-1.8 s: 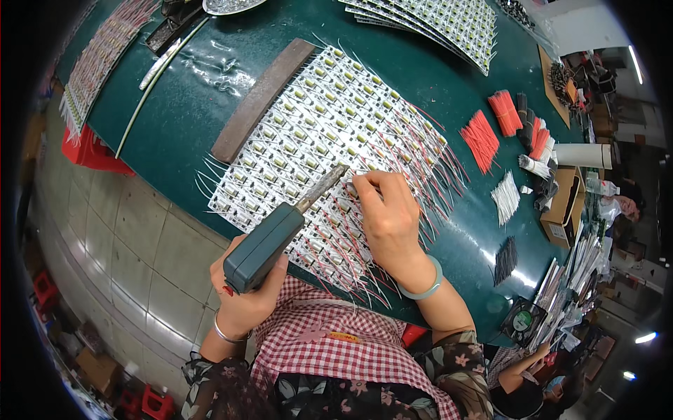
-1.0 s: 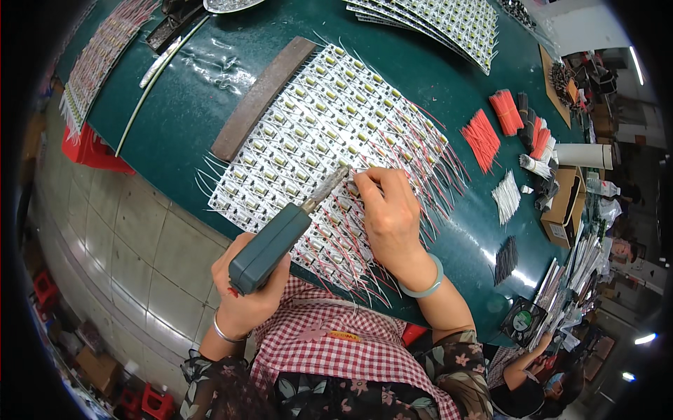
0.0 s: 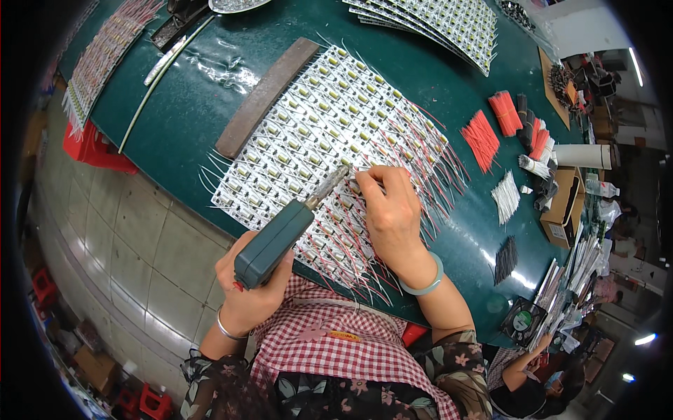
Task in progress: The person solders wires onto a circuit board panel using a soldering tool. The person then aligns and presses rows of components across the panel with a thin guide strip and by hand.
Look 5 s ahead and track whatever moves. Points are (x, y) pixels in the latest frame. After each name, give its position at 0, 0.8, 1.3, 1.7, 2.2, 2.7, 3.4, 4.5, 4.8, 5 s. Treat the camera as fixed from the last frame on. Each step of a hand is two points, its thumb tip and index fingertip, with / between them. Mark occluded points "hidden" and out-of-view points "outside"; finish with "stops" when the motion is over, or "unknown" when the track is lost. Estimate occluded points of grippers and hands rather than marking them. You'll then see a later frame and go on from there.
dark green soldering gun: (279, 238) (242, 239) (252, 252) (267, 250) (272, 252) (260, 256) (265, 253) (260, 263) (268, 262) (269, 264)
left hand: (288, 253)/(280, 242) (274, 264)/(261, 245) (270, 267)/(260, 253) (277, 268)/(269, 255) (277, 266)/(269, 257) (271, 271)/(264, 257) (277, 266)/(269, 257) (275, 285)/(265, 270) stops
right hand: (370, 194)/(363, 174) (368, 193)/(361, 174) (360, 205)/(356, 185) stops

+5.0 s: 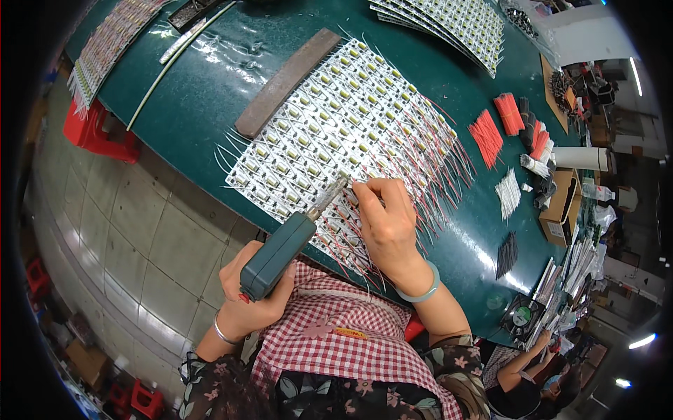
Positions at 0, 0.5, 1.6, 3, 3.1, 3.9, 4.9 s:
dark green soldering gun: (282, 249) (272, 253) (270, 264) (259, 275) (259, 276) (249, 283) (254, 287)
left hand: (290, 267)/(282, 257) (284, 270)/(277, 255) (277, 280)/(270, 268) (267, 291)/(261, 278) (267, 291)/(261, 278) (262, 300)/(258, 289) (262, 301)/(255, 290)
right hand: (365, 205)/(360, 184) (365, 206)/(358, 184) (357, 213)/(350, 196) (346, 225)/(340, 208) (346, 224)/(340, 208) (348, 223)/(341, 207) (337, 234)/(332, 220)

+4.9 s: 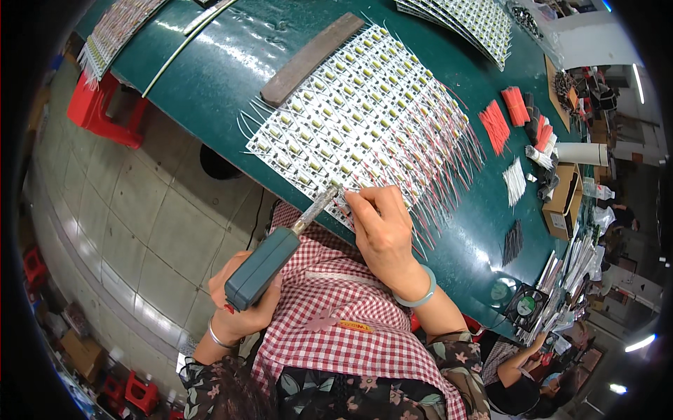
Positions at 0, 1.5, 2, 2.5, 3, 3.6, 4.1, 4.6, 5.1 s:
dark green soldering gun: (266, 262) (257, 273) (259, 272) (261, 271) (244, 277) (233, 252) (220, 204) (277, 136) (371, 90)
right hand: (354, 209)/(351, 193) (348, 218)/(342, 206) (347, 216)/(341, 202) (348, 218)/(341, 203) (350, 220)/(340, 203) (407, 213)/(411, 206) (501, 195)/(508, 187) (497, 238)/(510, 229) (492, 232)/(502, 228)

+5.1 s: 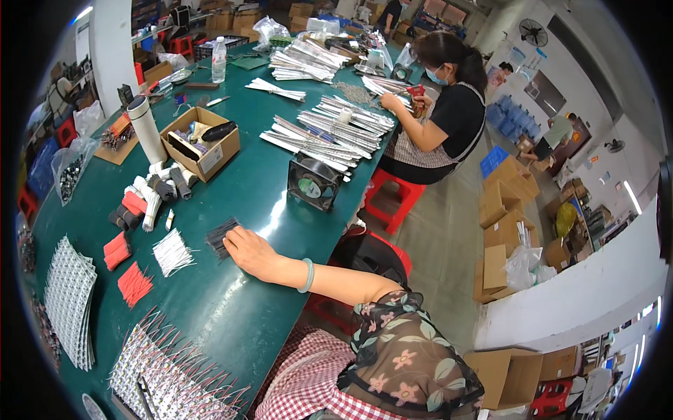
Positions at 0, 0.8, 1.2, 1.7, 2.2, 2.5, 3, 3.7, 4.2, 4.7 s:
dark green soldering gun: (147, 404) outside hidden outside outside outside outside outside outside outside
left hand: (161, 406)/(171, 413) outside outside outside outside outside outside outside outside (169, 417)/(160, 419)
right hand: (236, 252)/(229, 242) (241, 248)/(238, 246) (239, 248)/(230, 241) (242, 245)/(235, 243) (236, 237)/(229, 234) (228, 245)/(216, 241) (232, 272)/(229, 270) (221, 276)/(215, 273) (211, 289)/(204, 286) (142, 347)/(132, 350)

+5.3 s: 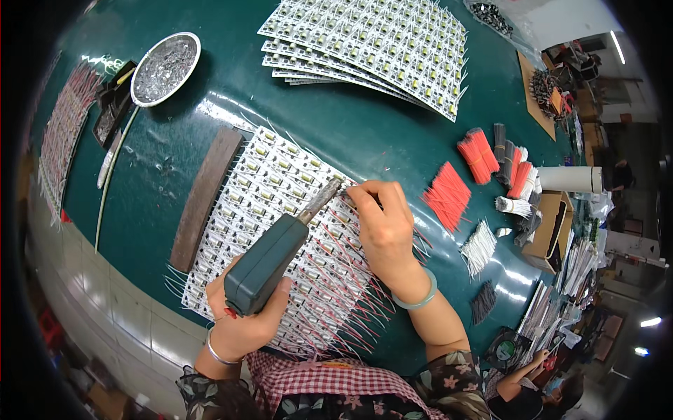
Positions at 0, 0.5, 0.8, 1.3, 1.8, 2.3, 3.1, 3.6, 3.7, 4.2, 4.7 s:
dark green soldering gun: (270, 258) (283, 258) (267, 269) (258, 277) (270, 278) (271, 280) (259, 293) (265, 291) (265, 291) (263, 297) (254, 302)
left hand: (285, 283)/(273, 266) (289, 281)/(280, 272) (283, 287)/(273, 274) (278, 297)/(266, 280) (279, 298)/(269, 282) (281, 300)/(271, 289) (270, 311)/(261, 294) (271, 309)/(263, 297) (271, 309)/(263, 297) (274, 313)/(266, 306) (268, 320)/(259, 303)

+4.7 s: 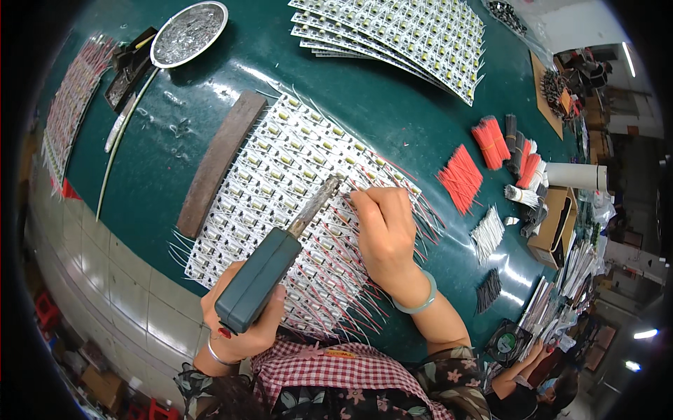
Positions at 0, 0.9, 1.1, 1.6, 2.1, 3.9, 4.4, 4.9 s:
dark green soldering gun: (263, 273) (274, 278) (263, 281) (256, 284) (258, 286) (225, 272) (219, 272) (225, 262)
left hand: (276, 293)/(268, 273) (278, 294)/(270, 285) (274, 298)/(265, 287) (268, 303)/(260, 285) (268, 304)/(259, 288) (252, 295)/(218, 275) (239, 288)/(219, 276) (253, 291)/(217, 267)
right hand: (361, 214)/(359, 192) (354, 225)/(347, 201) (353, 224)/(347, 200) (356, 227)/(351, 205) (346, 233)/(341, 216) (344, 221)/(342, 209) (340, 219)/(339, 207) (349, 197)/(358, 192)

